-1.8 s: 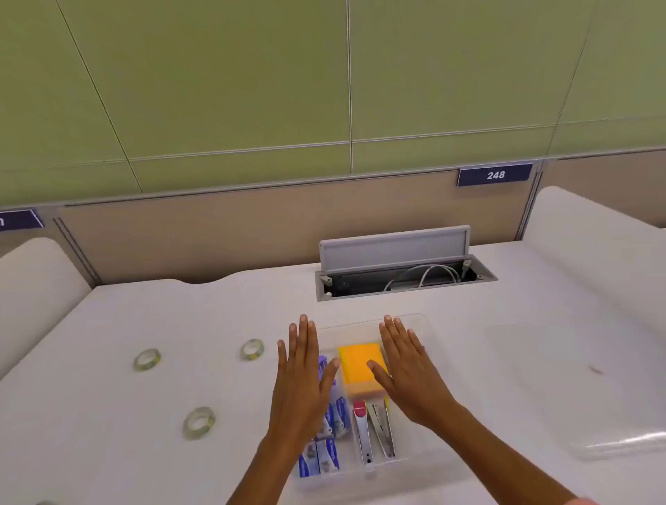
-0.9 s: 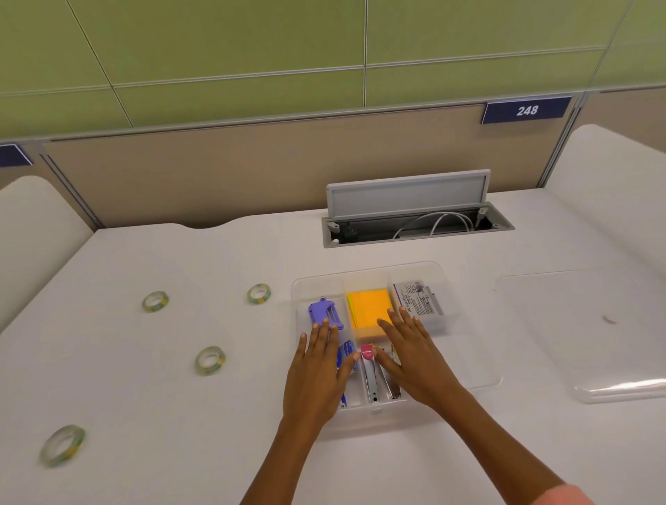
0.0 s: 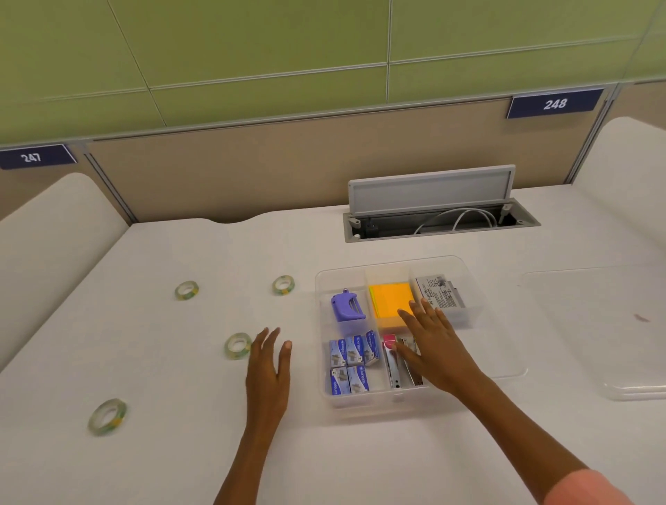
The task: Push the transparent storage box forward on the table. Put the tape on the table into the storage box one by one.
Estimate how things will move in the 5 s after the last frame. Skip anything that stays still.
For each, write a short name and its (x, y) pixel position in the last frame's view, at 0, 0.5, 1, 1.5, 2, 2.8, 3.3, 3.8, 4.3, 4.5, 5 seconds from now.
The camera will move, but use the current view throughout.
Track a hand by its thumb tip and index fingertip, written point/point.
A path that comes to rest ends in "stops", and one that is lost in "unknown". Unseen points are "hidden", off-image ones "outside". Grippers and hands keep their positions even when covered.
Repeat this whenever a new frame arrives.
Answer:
roll of clear tape: (238, 345) (238, 345) (237, 348) (287, 330) (454, 325) (450, 329) (447, 338) stops
roll of clear tape: (283, 284) (283, 284) (283, 284) (283, 284) (283, 284) (283, 284) (283, 284) (281, 290) (279, 298) (324, 291) (463, 351)
left hand: (285, 346)/(278, 329) (230, 374)/(217, 358) (230, 371)/(217, 355) (230, 373)/(217, 358) (231, 376)/(218, 362) (254, 358)/(232, 346) (276, 340)/(248, 329) (275, 340)/(247, 327) (277, 340)/(248, 328) (277, 342)/(249, 331) (278, 345)/(251, 335)
right hand: (395, 341)/(396, 305) (280, 350)/(267, 319) (257, 365)/(244, 343) (293, 343)/(291, 310) (447, 341)/(452, 308) (447, 340)/(440, 314) (302, 304)/(297, 293) (293, 300)/(281, 287) (292, 301)/(277, 285) (335, 302)/(326, 283) (461, 361)/(460, 345)

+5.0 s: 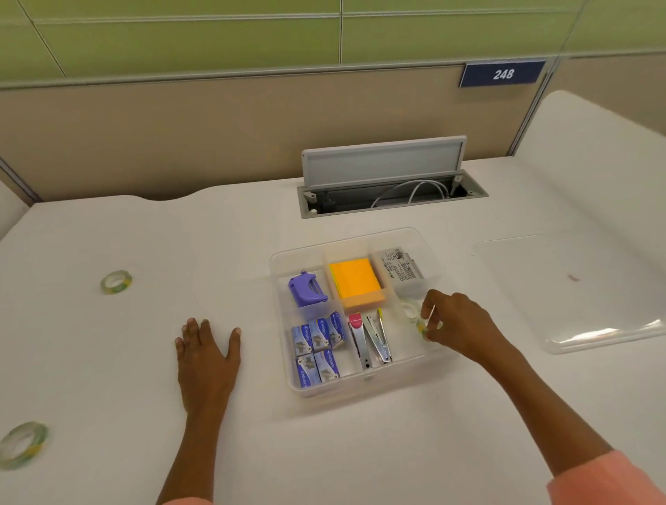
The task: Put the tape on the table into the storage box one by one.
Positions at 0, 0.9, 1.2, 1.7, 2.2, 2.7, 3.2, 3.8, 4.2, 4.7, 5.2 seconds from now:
roll of clear tape: (427, 323) (424, 336) stops
roll of clear tape: (21, 445) (21, 445) (21, 445) (21, 445) (18, 445) (124, 394) (309, 299) (431, 305) stops
left hand: (234, 335)/(201, 327) (231, 344)/(204, 329) (205, 379)/(181, 358) outside (4, 502)/outside (38, 450)/outside (186, 372)/(154, 361) (357, 319)/(327, 288) (361, 322)/(332, 290) (348, 313)/(324, 286) (206, 297)/(186, 283)
right hand: (426, 334)/(425, 318) (417, 309)/(403, 307) (302, 315)/(290, 310) (146, 392)/(125, 372) (66, 439)/(22, 427) (122, 409)/(115, 382) (308, 317)/(300, 277) (446, 312)/(420, 286) (431, 317)/(415, 291) (396, 296)/(392, 268) (319, 331)/(316, 277)

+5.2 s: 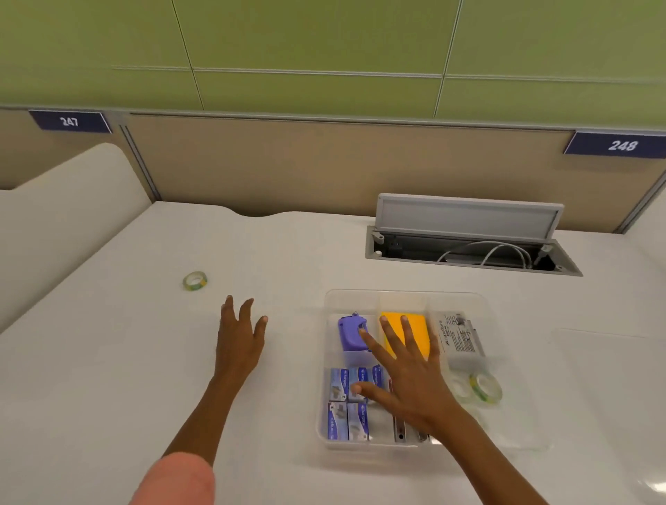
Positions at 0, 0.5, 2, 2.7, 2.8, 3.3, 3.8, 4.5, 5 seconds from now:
roll of clear tape: (195, 280) (198, 279) (489, 416) (488, 425) (494, 433) stops
left hand: (262, 317)/(249, 299) (208, 297)/(192, 277) (514, 428)/(508, 415) (496, 416)/(494, 396) (481, 402)/(478, 385) (475, 416)/(479, 410) (478, 405)/(471, 382) (477, 405)/(462, 380) (476, 406)/(466, 393)
right hand: (358, 385)/(366, 327) (349, 383)/(356, 332) (522, 373)/(516, 351) (521, 377)/(514, 355) (510, 387)/(500, 371) (497, 410)/(482, 413) (490, 400)/(479, 399) (506, 412)/(487, 420) (508, 411)/(486, 414)

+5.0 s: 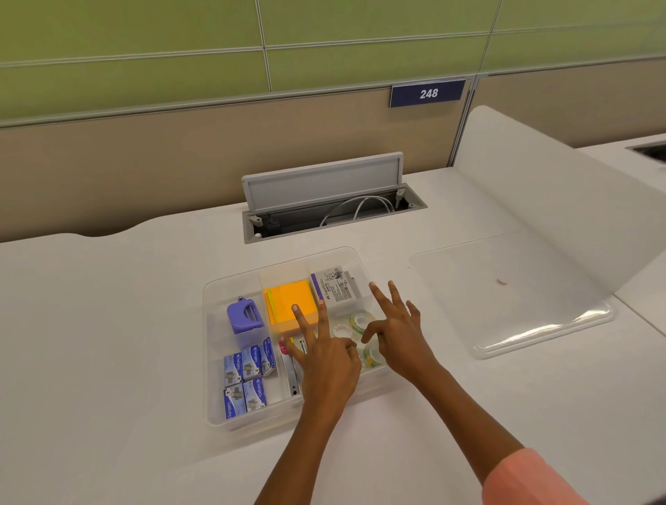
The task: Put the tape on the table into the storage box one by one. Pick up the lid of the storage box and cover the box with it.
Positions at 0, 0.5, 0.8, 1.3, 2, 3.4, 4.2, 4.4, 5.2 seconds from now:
transparent plastic box lid: (507, 289) (507, 289) (507, 289) (496, 296) (365, 129) (301, 319) (297, 326) (296, 325) (302, 326)
left hand: (353, 340)/(347, 333) (350, 334)/(349, 319) (350, 330)/(339, 303) (333, 325)/(324, 303) (241, 287)/(222, 266) (204, 353)/(195, 343) (255, 352)/(223, 321) (257, 354)/(220, 320) (255, 288)/(226, 260)
right hand: (378, 333)/(363, 342) (399, 308)/(390, 280) (447, 322)/(460, 302) (442, 322)/(443, 313) (416, 179)/(433, 171) (380, 310)/(383, 296) (327, 352)/(336, 298) (324, 356)/(334, 298) (318, 283)/(327, 247)

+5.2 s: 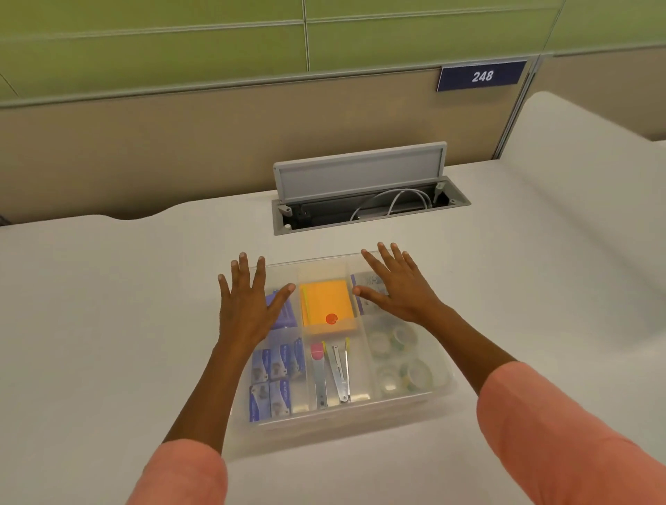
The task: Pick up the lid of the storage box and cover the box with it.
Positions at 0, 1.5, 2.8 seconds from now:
transparent plastic box lid: (337, 331) (333, 330) (334, 344)
left hand: (292, 291)/(259, 254) (289, 324)/(238, 293) (325, 395)/(280, 328)
right hand: (359, 288)/(365, 246) (373, 306)/(397, 262) (349, 386)/(354, 326)

